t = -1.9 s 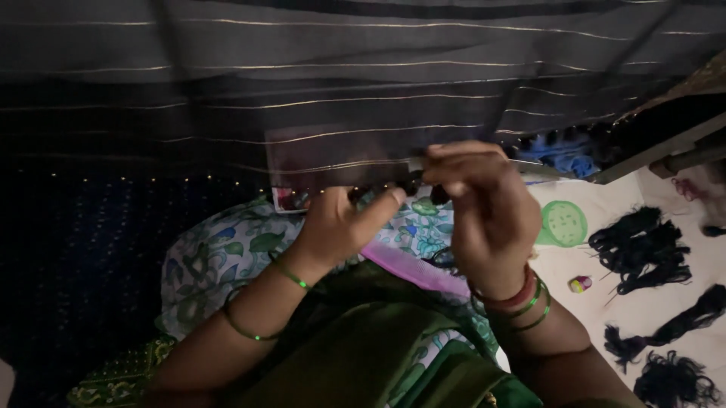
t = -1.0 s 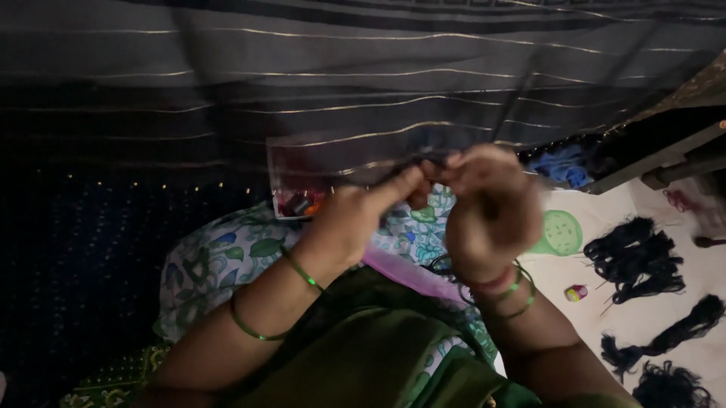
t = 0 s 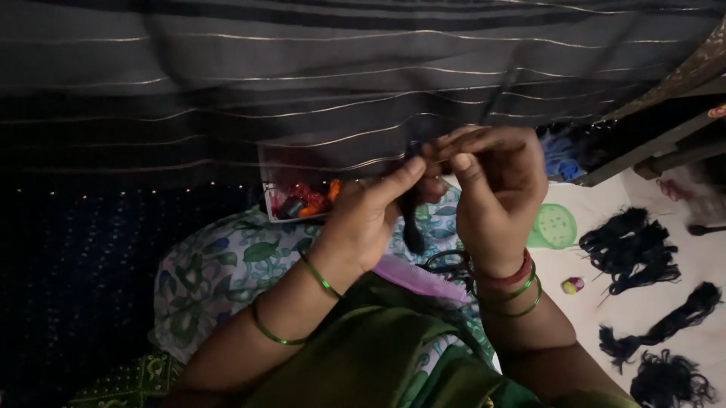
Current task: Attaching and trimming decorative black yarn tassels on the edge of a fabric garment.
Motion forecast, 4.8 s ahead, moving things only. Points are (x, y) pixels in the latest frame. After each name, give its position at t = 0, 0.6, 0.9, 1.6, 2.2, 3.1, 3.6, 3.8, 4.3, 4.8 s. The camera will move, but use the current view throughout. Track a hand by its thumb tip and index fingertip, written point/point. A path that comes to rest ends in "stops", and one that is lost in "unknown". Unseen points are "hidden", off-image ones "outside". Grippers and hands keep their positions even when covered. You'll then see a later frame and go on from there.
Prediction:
pink plastic comb: (417, 280) (417, 280) (417, 280) (417, 280) (417, 280) (417, 280) (417, 280) (403, 268) (446, 174) (451, 168)
black yarn tassel bundle: (411, 215) (399, 208) (431, 147) (427, 215) (384, 172) (386, 156) (392, 179) (373, 167) (366, 156) (372, 155)
thin metal needle: (440, 160) (578, 59) outside hidden hidden hidden hidden hidden hidden hidden
black saree with gold stripes: (363, 91) (337, 88) (329, 82) (341, 95) (358, 81) stops
left hand: (406, 162)/(430, 170) (414, 163)/(424, 178) (404, 168)/(416, 182) (382, 189)/(392, 175) (377, 168)/(386, 159) (383, 170)/(373, 164) (386, 146)/(396, 145) (380, 139)/(388, 137) (372, 135)/(383, 141) (383, 133)/(390, 143)
right hand: (459, 152)/(474, 144) (596, 56)/(602, 50) outside/(695, 8) (531, 235)/(524, 243) (398, 145)/(386, 157) (388, 130)/(374, 138) (396, 175)/(389, 179) (398, 252)/(395, 227) (436, 183)/(421, 167) (437, 163)/(416, 142)

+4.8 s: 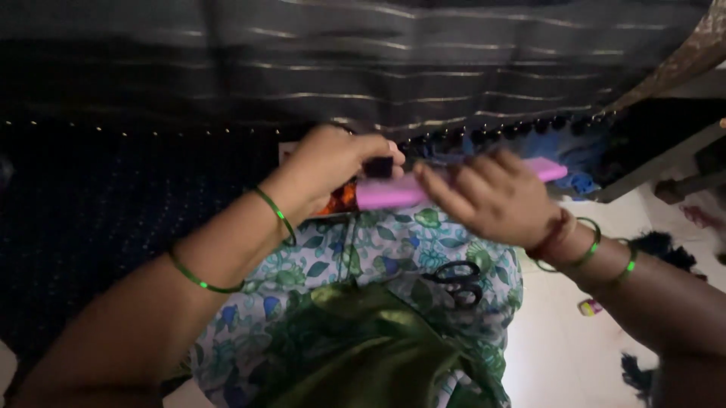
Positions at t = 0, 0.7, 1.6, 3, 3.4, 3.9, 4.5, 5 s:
pink plastic comb: (456, 184) (453, 192) (433, 274) stops
black yarn tassel bundle: (378, 168) (378, 177) (384, 186) (393, 201) (396, 201) (394, 205) (387, 224) (383, 190)
left hand: (390, 146)/(397, 157) (388, 151)/(394, 160) (386, 190)/(396, 195) (379, 187)/(389, 178) (390, 193)/(407, 199) (388, 204)/(400, 200) (400, 193)/(410, 188) (398, 203)/(386, 190)
right hand: (443, 178)/(423, 157) (438, 190)/(411, 174) (393, 252)/(399, 227) (410, 198)/(398, 224) (391, 239)/(396, 239) (404, 175)/(397, 194) (412, 212)/(404, 208) (412, 186)/(403, 201)

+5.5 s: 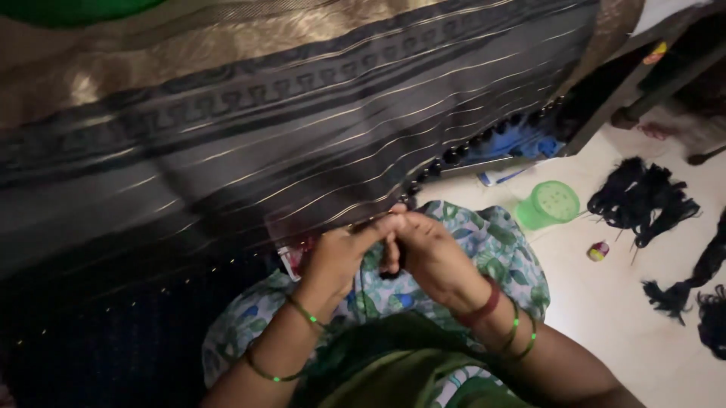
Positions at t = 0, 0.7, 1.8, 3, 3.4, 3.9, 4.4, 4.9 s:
black yarn tassel bundle: (392, 252) (432, 188) (386, 244) (370, 230) (370, 230) (369, 231) stops
thin gold thread: hidden (397, 204) (395, 236) (402, 232) (365, 256) (364, 255) (375, 267) (373, 237)
left hand: (393, 222)/(404, 211) (352, 220)/(360, 220) (386, 218)/(391, 217) (354, 216)/(369, 213) (368, 228)/(381, 221) (357, 216)/(370, 213) (354, 214)/(369, 212) (359, 218)/(371, 212)
right hand: (403, 217)/(393, 235) (438, 198)/(437, 187) (415, 230)/(412, 224) (531, 233)/(526, 243) (379, 292)/(346, 256) (419, 272)/(390, 262) (461, 304)/(423, 305) (447, 281)/(429, 262)

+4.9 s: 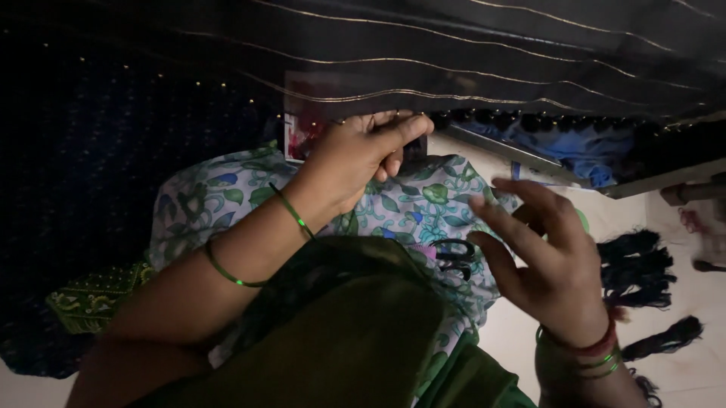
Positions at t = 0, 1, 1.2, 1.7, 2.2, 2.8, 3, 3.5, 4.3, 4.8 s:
black yarn tassel bundle: (414, 150) (397, 153) (405, 151) (390, 166) (370, 170) (368, 169) (371, 169) (362, 151) (378, 164) (368, 146)
thin gold thread: (417, 153) (410, 114) (406, 97) (415, 131) (411, 135) (413, 138) (405, 142) (398, 117) (419, 127) (395, 123)
left hand: (417, 122)/(428, 126) (409, 125)/(414, 114) (399, 131)/(405, 108) (409, 135)/(416, 126) (398, 137)/(408, 128) (392, 137)/(399, 125) (393, 138)/(400, 126) (392, 133)/(387, 121) (396, 138)/(404, 123) (398, 138)/(395, 129)
right hand: (475, 232)/(475, 201) (412, 92)/(402, 86) (414, 83)/(406, 80) (425, 146)/(424, 108) (423, 149)/(436, 120) (428, 157)/(427, 133) (417, 168)/(419, 146) (398, 104)/(386, 82) (450, 139)/(444, 123) (406, 115)/(390, 104)

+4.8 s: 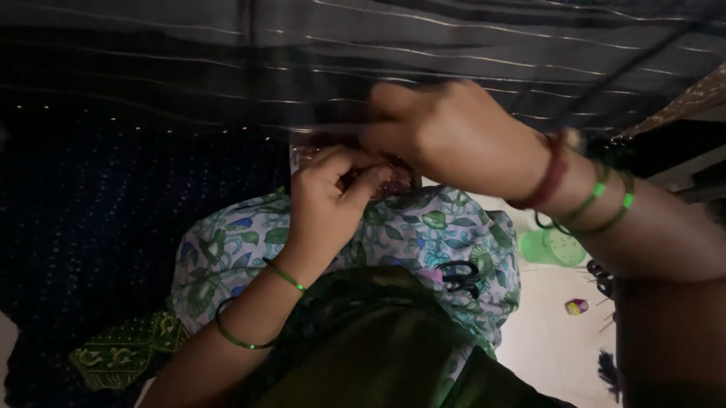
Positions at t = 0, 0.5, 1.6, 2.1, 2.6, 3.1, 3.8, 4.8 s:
black yarn tassel bundle: (358, 181) (382, 182) (392, 179) stops
thin gold thread: (380, 159) (407, 153) (391, 158) (391, 169) (409, 173) (390, 170) (405, 179) (397, 164)
left hand: (384, 171)/(381, 163) (392, 168)/(396, 161) (384, 167)/(378, 159) (394, 183)/(391, 176) (401, 186)/(400, 181) (380, 183)/(384, 174) (410, 207)/(403, 196) (388, 159)/(378, 164)
right hand: (387, 152)/(373, 144) (416, 126)/(418, 112) (407, 156)/(405, 154) (400, 165)/(409, 160) (424, 171)/(418, 159) (406, 177)/(391, 161) (427, 157)/(436, 152) (428, 170)/(411, 157)

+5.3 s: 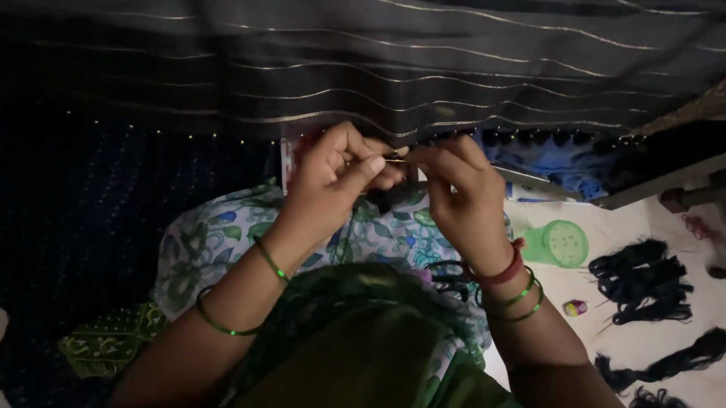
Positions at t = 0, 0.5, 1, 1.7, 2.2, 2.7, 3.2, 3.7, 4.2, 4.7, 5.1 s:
black-handled scissors: (442, 279) (442, 279) (442, 279) (442, 279) (442, 279) (442, 279) (442, 279) (471, 274) (524, 315) (472, 252) (469, 240)
black yarn tassel bundle: (388, 193) hidden hidden (398, 196) (393, 199) (385, 190) (379, 184) (418, 139) (396, 167) (374, 194) (383, 166)
thin gold thread: (395, 161) (404, 162) (407, 167) (411, 174) (401, 177) (400, 187) (388, 141) (409, 142) (395, 144) (383, 148) (379, 158)
left hand: (380, 158)/(374, 162) (397, 177)/(397, 171) (380, 173)/(377, 163) (387, 191)/(384, 187) (379, 155)/(386, 157) (391, 192)/(387, 188) (382, 151)/(379, 150) (403, 139)/(398, 143) (392, 153)/(385, 151) (369, 154)/(367, 158) (371, 153)/(368, 156)
right hand: (434, 170)/(413, 158) (415, 160)/(412, 152) (401, 167)/(390, 150) (436, 171)/(442, 167) (423, 179)/(439, 182) (407, 201)/(402, 192) (461, 319)/(448, 293) (455, 298)/(446, 274) (524, 335)/(520, 325) (497, 303)/(495, 293) (484, 297)/(497, 288)

